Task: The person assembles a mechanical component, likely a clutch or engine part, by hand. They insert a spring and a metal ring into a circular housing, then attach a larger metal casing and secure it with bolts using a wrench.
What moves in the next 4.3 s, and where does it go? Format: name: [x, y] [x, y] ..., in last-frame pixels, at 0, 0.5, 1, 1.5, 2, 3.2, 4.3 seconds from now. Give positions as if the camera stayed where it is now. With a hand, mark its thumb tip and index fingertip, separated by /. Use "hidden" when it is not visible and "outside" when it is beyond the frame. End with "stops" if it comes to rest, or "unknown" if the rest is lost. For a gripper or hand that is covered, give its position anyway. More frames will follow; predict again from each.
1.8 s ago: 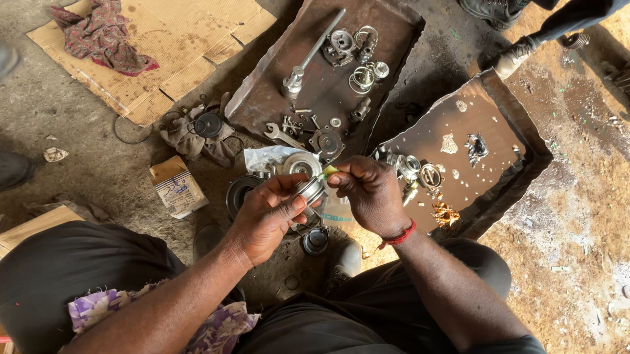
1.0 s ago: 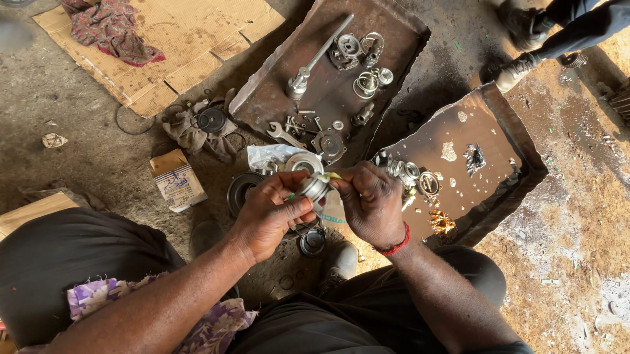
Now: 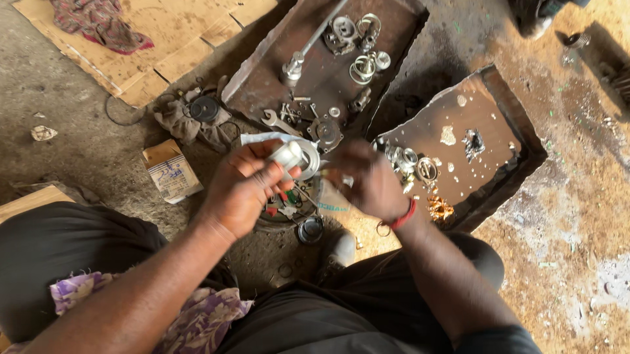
grooved metal piston: [286, 157] [294, 161] [296, 161] [292, 169] [307, 164] [308, 171] [309, 186]
left hand: [279, 169]/[284, 149] [281, 180]/[290, 141] [297, 182]/[291, 146] [301, 186]/[288, 157] [302, 192]/[294, 146] [295, 188]/[290, 186] [301, 185]/[296, 170]
right hand: [332, 181]/[331, 170] [314, 168]/[314, 160] [309, 185]/[308, 151] [322, 178]/[321, 137] [318, 182]/[322, 134] [313, 203]/[305, 147] [312, 210]/[293, 172]

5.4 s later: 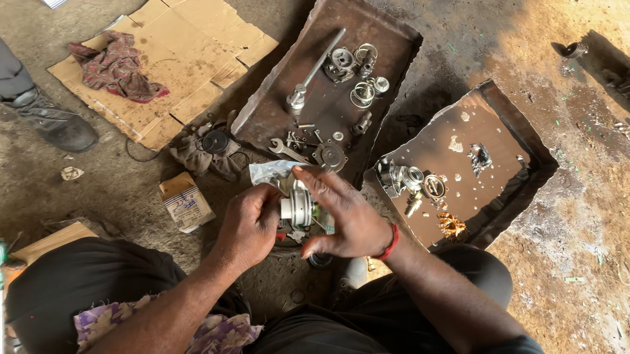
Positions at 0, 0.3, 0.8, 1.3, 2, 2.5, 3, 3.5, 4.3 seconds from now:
grooved metal piston: [298, 207] [298, 206] [308, 204] [312, 188] [366, 153] [400, 148] [378, 161] [354, 168] [387, 142]
round silver flanged housing: [297, 183] [297, 183] [297, 183] [297, 183] [297, 183] [327, 192] [335, 169] [327, 183] [318, 181]
left hand: [276, 202]/[283, 210] [275, 199]/[276, 204] [292, 201]/[293, 223] [299, 188]/[294, 205] [310, 176]/[317, 164] [307, 184]/[322, 185] [321, 163]/[321, 149] [336, 163]/[352, 150] [374, 161]/[396, 122]
right hand: [305, 255]/[297, 177] [318, 242]/[310, 177] [306, 229]/[303, 184] [313, 207]/[305, 170] [365, 173]/[366, 135] [391, 167]/[399, 125] [381, 178]/[385, 146] [361, 187]/[368, 147] [397, 136]/[390, 123]

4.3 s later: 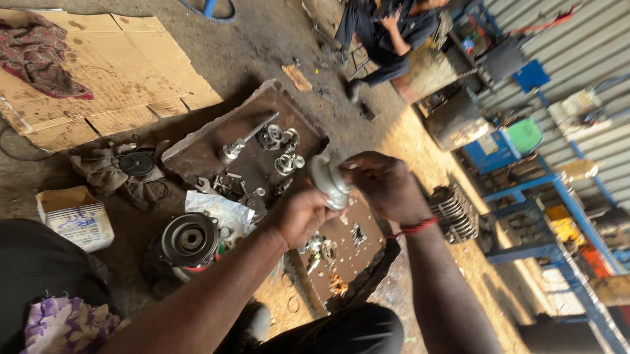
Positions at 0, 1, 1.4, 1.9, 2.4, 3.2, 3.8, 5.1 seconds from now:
grooved metal piston: [340, 180] hidden hidden [365, 174] [330, 194] [292, 203] [272, 208] hidden
round silver flanged housing: [329, 182] [396, 187] [390, 186] [356, 181] [340, 196] [317, 201] [289, 203] [301, 198]
left hand: [332, 191]/[345, 168] [422, 224]/[376, 139] [421, 230]/[370, 136] [361, 193]/[364, 158] [325, 196]/[323, 175] [289, 195]/[281, 180] [252, 206]/[250, 195] [274, 203]/[270, 193]
right hand: [348, 177]/[344, 167] [434, 154]/[433, 154] [428, 158]/[423, 154] [378, 181]/[382, 156] [345, 190]/[336, 180] [300, 201]/[308, 177] [301, 208]/[295, 194] [299, 205]/[292, 189]

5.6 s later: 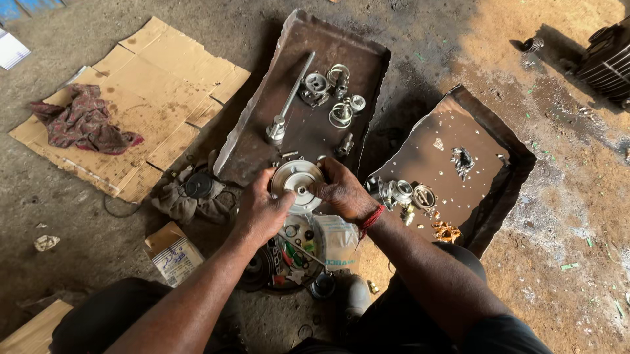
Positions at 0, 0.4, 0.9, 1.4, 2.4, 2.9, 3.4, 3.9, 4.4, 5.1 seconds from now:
grooved metal piston: [300, 188] [299, 188] [294, 179] [294, 183] [292, 194] [292, 187] [302, 189] [300, 195] [297, 201] [302, 203]
round silver flanged housing: [297, 186] [297, 185] [293, 186] [276, 178] [279, 197] [279, 187] [293, 192] [293, 205] [288, 201] [289, 201]
left hand: [292, 193]/[283, 173] [290, 188]/[284, 167] [285, 180]/[293, 175] [253, 168]/[264, 169] [278, 191]/[279, 142] [284, 194]/[278, 143] [296, 194]/[291, 157] [270, 178]/[287, 158] [253, 162]/[300, 167] [254, 168]/[289, 164]
right hand: [306, 188]/[311, 174] [305, 187]/[310, 171] [318, 175]/[308, 161] [323, 183]/[313, 153] [283, 263]/[294, 157] [289, 228]/[285, 164] [303, 195]/[293, 176] [291, 213]/[290, 181] [299, 253]/[287, 240] [301, 239]/[296, 171]

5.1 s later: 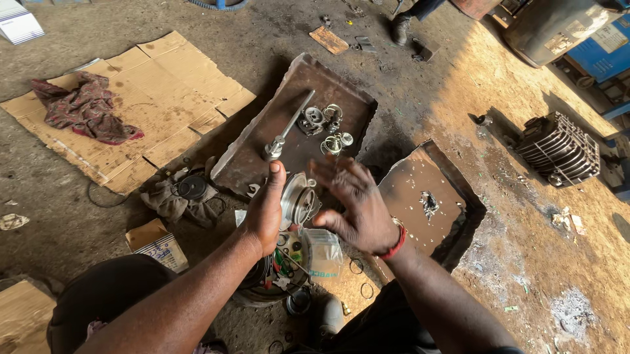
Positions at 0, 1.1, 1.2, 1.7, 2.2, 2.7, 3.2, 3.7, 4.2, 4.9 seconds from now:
grooved metal piston: [306, 205] [267, 182] [262, 180] [245, 174] [240, 146] [231, 141] [255, 151] [273, 163] [263, 163] [268, 167]
round silver flanged housing: [294, 202] [257, 185] [256, 182] [244, 175] [240, 143] [227, 142] [252, 151] [268, 161] [260, 162] [262, 173]
dark round metal cover plate: hidden [316, 200] [316, 200] [316, 200] [316, 200] [316, 200] [316, 200] [318, 204] [321, 207] [326, 214]
left hand: [270, 166]/[295, 169] [264, 180]/[264, 165] [257, 177]/[258, 164] [243, 166]/[242, 158] [194, 127]/[233, 128] [160, 125]/[221, 123] [222, 134]/[241, 140] [225, 131]/[255, 141] [211, 146]/[249, 143] [234, 152]/[250, 150]
right hand: [313, 228]/[311, 171] [319, 230]/[319, 223] [341, 209]/[340, 205] [358, 182]/[360, 177] [300, 194]/[300, 194] [295, 197]/[294, 195] [327, 209]/[326, 204] [306, 207]/[309, 204] [305, 220]/[299, 201] [337, 150]/[340, 152]

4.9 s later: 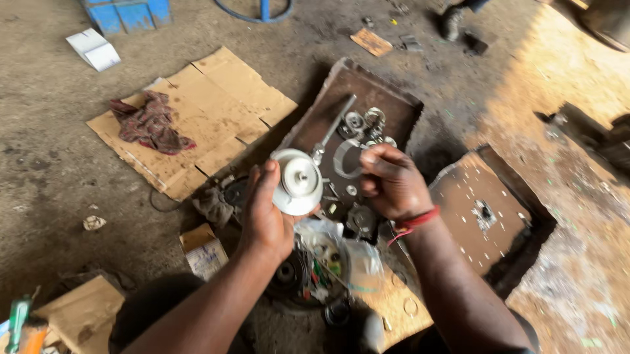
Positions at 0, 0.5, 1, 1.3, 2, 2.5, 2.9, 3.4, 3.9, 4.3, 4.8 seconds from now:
grooved metal piston: [300, 177] [291, 177] [273, 174] [281, 179] [285, 178] [326, 221] [324, 224] [326, 228] stops
round silver flanged housing: [294, 182] [284, 182] [265, 180] [273, 184] [278, 185] [320, 225] [316, 229] [319, 231] [318, 230] [322, 234] [321, 235]
metal circlip ring: [349, 158] [294, 174] [275, 172] [282, 177] [287, 177] [328, 219] [326, 223] [328, 227] stops
red-handled circlip pliers: [318, 272] [318, 272] [318, 272] [318, 272] [333, 280] [447, 256] [419, 222] [382, 218] [378, 218] [379, 221] [392, 221]
left hand: [269, 163]/[285, 160] [285, 177]/[269, 162] [263, 178]/[252, 163] [272, 180]/[260, 166] [278, 180]/[265, 164] [319, 220]/[320, 201] [321, 228]/[315, 208] [325, 231]/[316, 210] [322, 229]/[317, 209] [328, 231]/[323, 212] [323, 230]/[325, 208]
right hand: [368, 159]/[372, 161] [327, 187]/[330, 193] [314, 289]/[316, 280] [324, 284]/[328, 280] [365, 296]/[367, 288] [497, 278]/[451, 185] [456, 240]/[453, 130] [401, 231]/[408, 137] [397, 230]/[401, 140] [396, 227]/[390, 156] [418, 220]/[414, 169]

